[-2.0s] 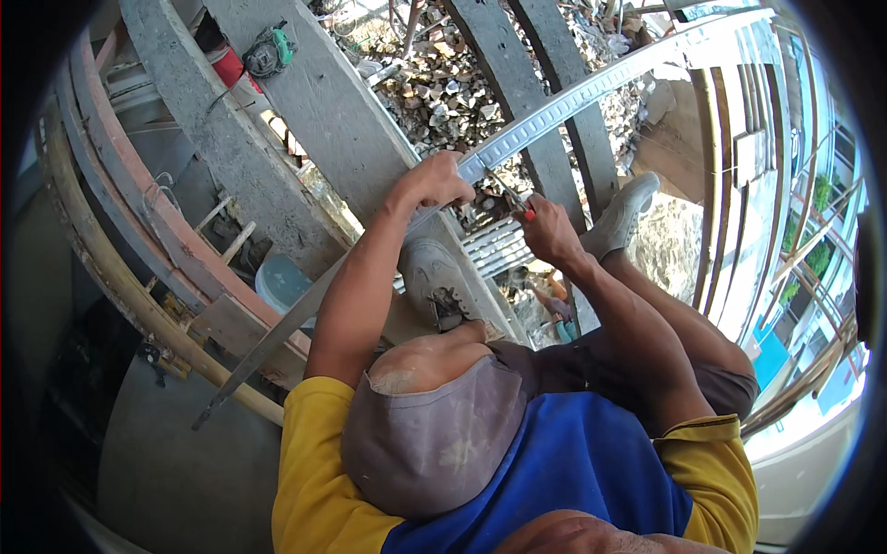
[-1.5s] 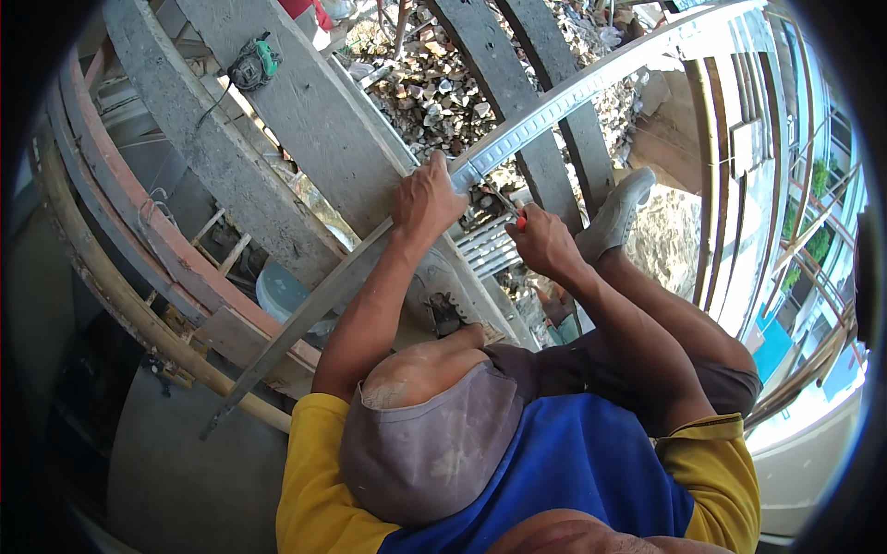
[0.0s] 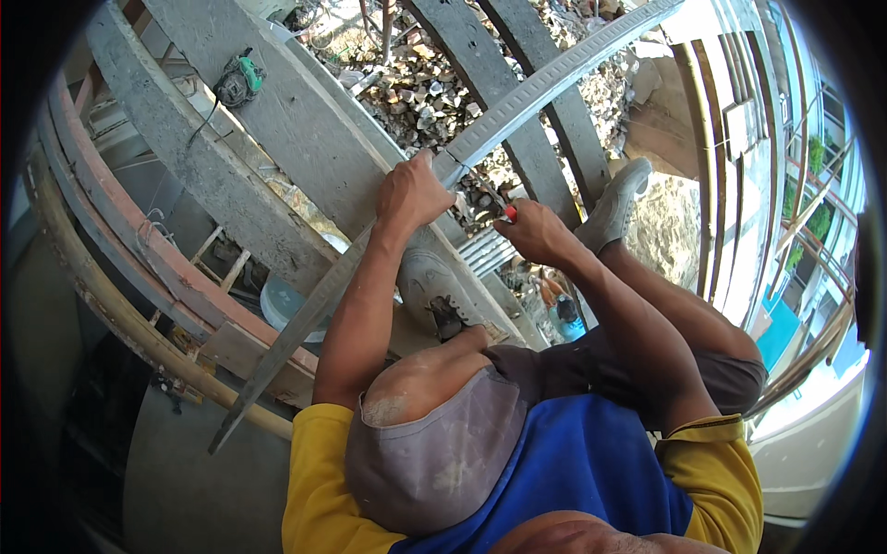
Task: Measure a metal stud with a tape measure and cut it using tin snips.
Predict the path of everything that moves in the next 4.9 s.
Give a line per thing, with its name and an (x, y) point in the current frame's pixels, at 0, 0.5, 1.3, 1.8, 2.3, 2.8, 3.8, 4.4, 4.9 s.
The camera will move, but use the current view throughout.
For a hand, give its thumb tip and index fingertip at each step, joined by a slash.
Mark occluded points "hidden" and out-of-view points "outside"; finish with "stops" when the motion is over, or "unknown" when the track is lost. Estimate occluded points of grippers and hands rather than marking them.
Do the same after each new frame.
galvanized metal stud: (561, 73) (561, 77) (556, 75) (552, 81) (557, 87) (549, 81) (543, 78) (544, 81) (547, 87)
ribbed metal stud section: (322, 302) (322, 299) (318, 294) (318, 298) (333, 292) (311, 305) (317, 295) (320, 292) (304, 314)
left hand: (442, 189)/(427, 167) (439, 187)/(427, 168) (433, 193)/(416, 174) (438, 188)/(421, 169) (436, 190)/(427, 177) (437, 192)/(426, 167) (452, 187)/(418, 158) (436, 190)/(419, 162) (430, 210)/(425, 184)
right hand: (495, 221)/(517, 220) (491, 219)/(509, 223) (504, 210)/(513, 210) (502, 230)/(519, 227) (497, 229)/(514, 230) (493, 202)/(504, 200) (488, 224)/(503, 218) (486, 211)/(500, 211) (499, 209)/(505, 206)

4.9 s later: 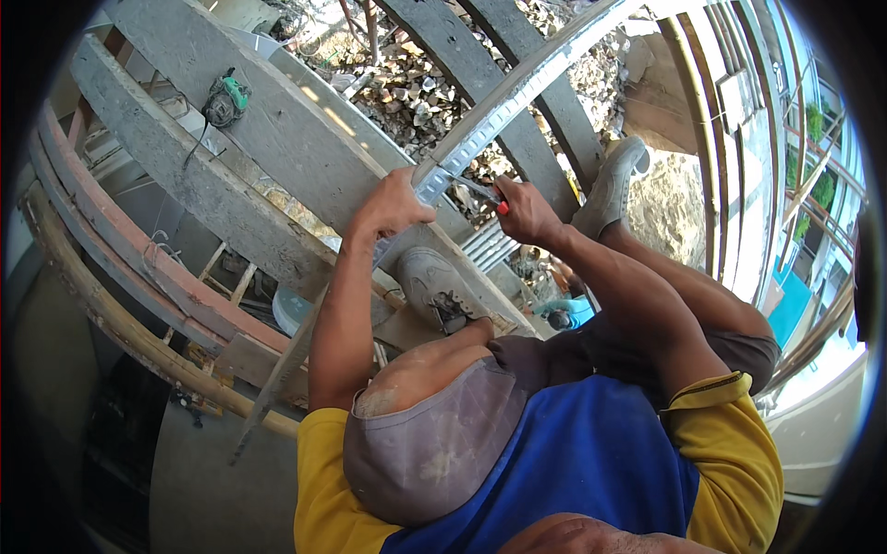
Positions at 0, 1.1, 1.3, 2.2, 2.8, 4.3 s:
red-handled tin snips: (492, 199) (529, 190) (524, 167) (609, 39) (587, 54) (445, 165)
galvanized metal stud: (534, 75) (502, 11) outside (600, 14) (617, 14) outside
ribbed metal stud section: (313, 319) (296, 309) (280, 313) (283, 372) (301, 325) (267, 287)
left hand: (428, 208)/(422, 182) (379, 170)/(340, 147) (352, 174)/(306, 148) (400, 237)/(350, 198) (324, 327)/(279, 323) (276, 290)/(248, 285)
right hand: (497, 201)/(503, 197) (517, 200)/(526, 180) (498, 174)/(513, 154) outside (604, 4)/(571, 5) (440, 180)/(458, 170)

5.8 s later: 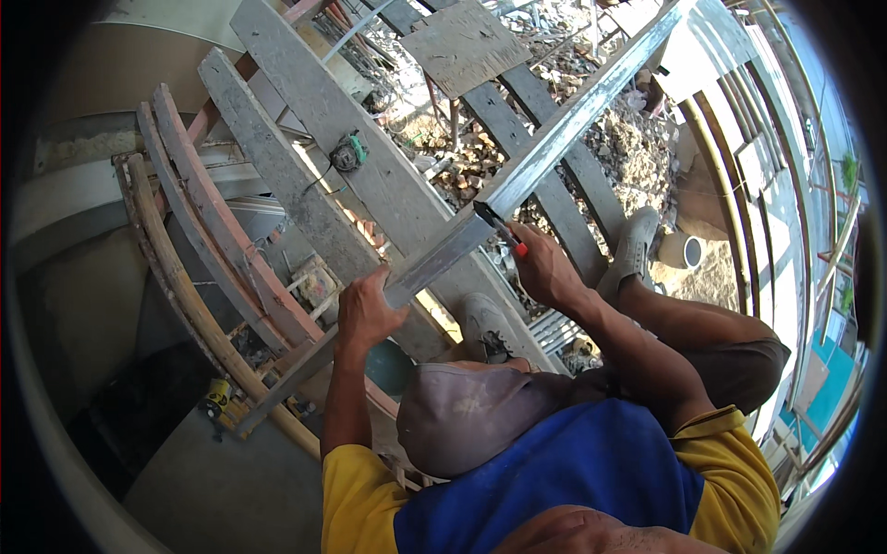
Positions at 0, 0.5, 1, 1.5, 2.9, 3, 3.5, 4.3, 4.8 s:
red-handled tin snips: (511, 241) (522, 261) (504, 253) (490, 272) (528, 191) (522, 194) (563, 155) (491, 218) (557, 192)
galvanized metal stud: (582, 114) (591, 109) (578, 102) (581, 101) (519, 68) stops
ribbed metal stud section: (388, 296) (378, 316) (374, 320) (382, 323) (338, 315) (341, 315) (400, 312) (366, 334) (544, 89)
left hand: (401, 303)/(386, 271) (389, 323)/(372, 297) (385, 331)/(371, 298) (392, 336)/(377, 311) (389, 259)/(371, 247) (395, 260)/(378, 247) (482, 261)/(470, 230) (367, 347)/(346, 340) (488, 215)/(452, 197)
right hand: (519, 245)/(510, 229) (537, 279)/(534, 270) (497, 273)/(492, 237) (483, 291)/(496, 269) (507, 202)/(519, 212) (503, 204)/(516, 214) (543, 162)/(556, 164) (508, 218)/(499, 207) (517, 200)/(536, 195)

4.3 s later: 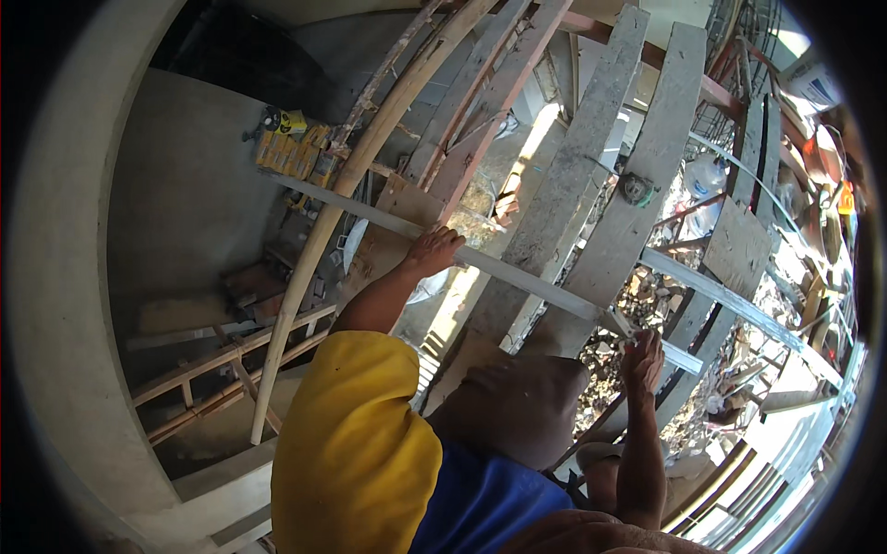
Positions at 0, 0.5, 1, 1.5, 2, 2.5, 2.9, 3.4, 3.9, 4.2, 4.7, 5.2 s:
red-handled tin snips: (628, 332) (670, 376) (648, 356) (760, 382) (756, 372) (718, 348) (718, 347) (715, 348) (717, 351) (718, 348) (719, 352) (714, 346)
galvanized metal stud: (741, 307) (741, 307) (741, 307) (741, 307) (741, 307) (741, 307) (741, 307) (741, 307) (744, 317) (733, 312) (733, 316) (756, 331)
ribbed metal stud section: (478, 260) (788, 355) (780, 372) (759, 370) (775, 360) (771, 350) (747, 330) (720, 324) (739, 333) (732, 329) (733, 333) (751, 344)
left hand: (456, 264)/(456, 241) (652, 336)/(651, 299) (733, 362)/(741, 310) (610, 345)/(629, 310) (685, 336)/(697, 311) (677, 313)/(691, 294) (641, 276)/(655, 253) (621, 243)/(636, 226) (629, 307)/(665, 259) (650, 279)/(644, 261) (644, 276)/(643, 261) (639, 273)/(637, 260)
right hand: (632, 346)/(640, 336) (656, 349)/(661, 361) (640, 323)/(645, 333) (760, 363)/(753, 369) (765, 354)/(760, 359) (727, 329)/(724, 335) (730, 331)/(725, 338) (728, 332)/(724, 336) stops

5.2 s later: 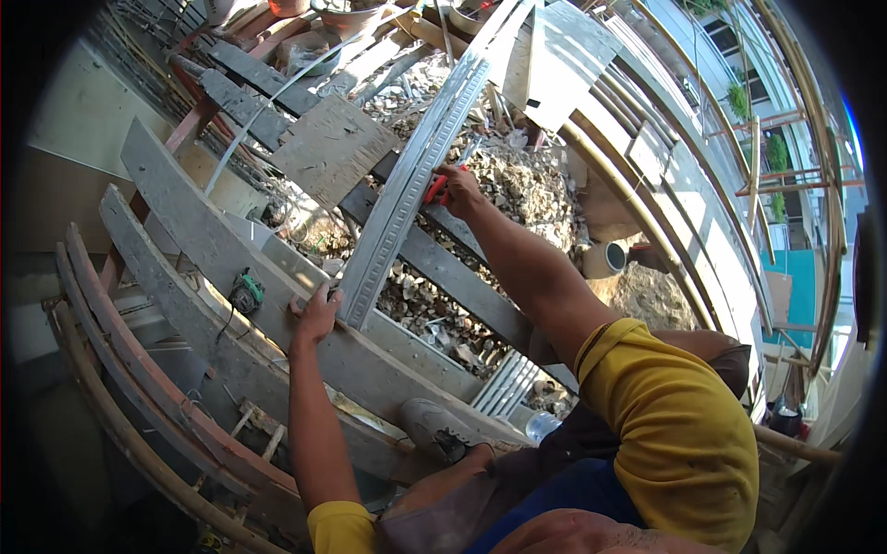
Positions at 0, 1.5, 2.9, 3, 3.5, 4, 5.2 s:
red-handled tin snips: (441, 186) (447, 181) (492, 272) (491, 258) (448, 208) (331, 378) (275, 383)
galvanized metal stud: (420, 145) (429, 128) (437, 119) (433, 130) (411, 336) (296, 436) (323, 440)
ribbed metal stud section: (438, 150) (453, 133) (421, 164) stops
left hand: (341, 291)/(331, 283) (366, 295)/(340, 273) (352, 306)/(336, 292) (342, 349)/(327, 333) (394, 553)/(371, 553) (440, 487)/(403, 476) (508, 512)/(489, 518)
right hand: (435, 166)/(434, 171) (436, 166)/(436, 169) (473, 285)/(480, 279) (467, 267)/(472, 266) (454, 180)/(414, 185) (311, 408)/(318, 410) (286, 385)/(270, 369)

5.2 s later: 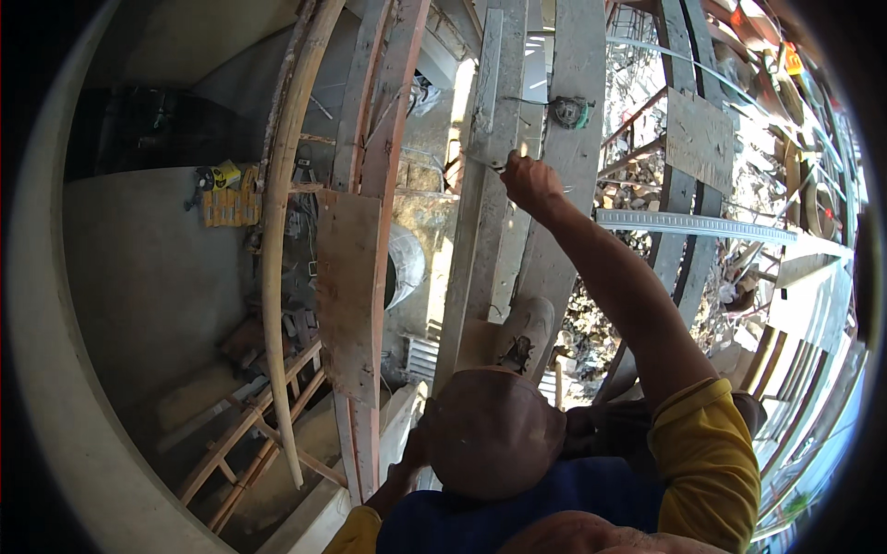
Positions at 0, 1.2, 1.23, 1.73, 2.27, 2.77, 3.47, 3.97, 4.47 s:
red-handled tin snips: (500, 169) (509, 50) (506, 50) (506, 66) (483, 243) (494, 265) (483, 297) (500, 234) (493, 206)
galvanized metal stud: (466, 235) (494, 209) (491, 208) (485, 210) (468, 229) (459, 227) (475, 205) (478, 202) (482, 196)
left hand: (449, 436)/(432, 421) (443, 415)/(426, 404) (442, 415)/(425, 404) (441, 404)/(423, 394) (443, 399)/(425, 386) (445, 389)/(426, 376) (465, 352)/(463, 334) (467, 353)/(475, 336) (469, 353)/(479, 335)
right hand: (503, 180)/(512, 159) (525, 56)/(529, 55) (522, 57)/(526, 55) (517, 74)/(527, 73) (499, 246)/(509, 238) (510, 272)/(516, 263) (499, 291)/(502, 276) (509, 238)/(516, 231) (509, 211)/(519, 206)

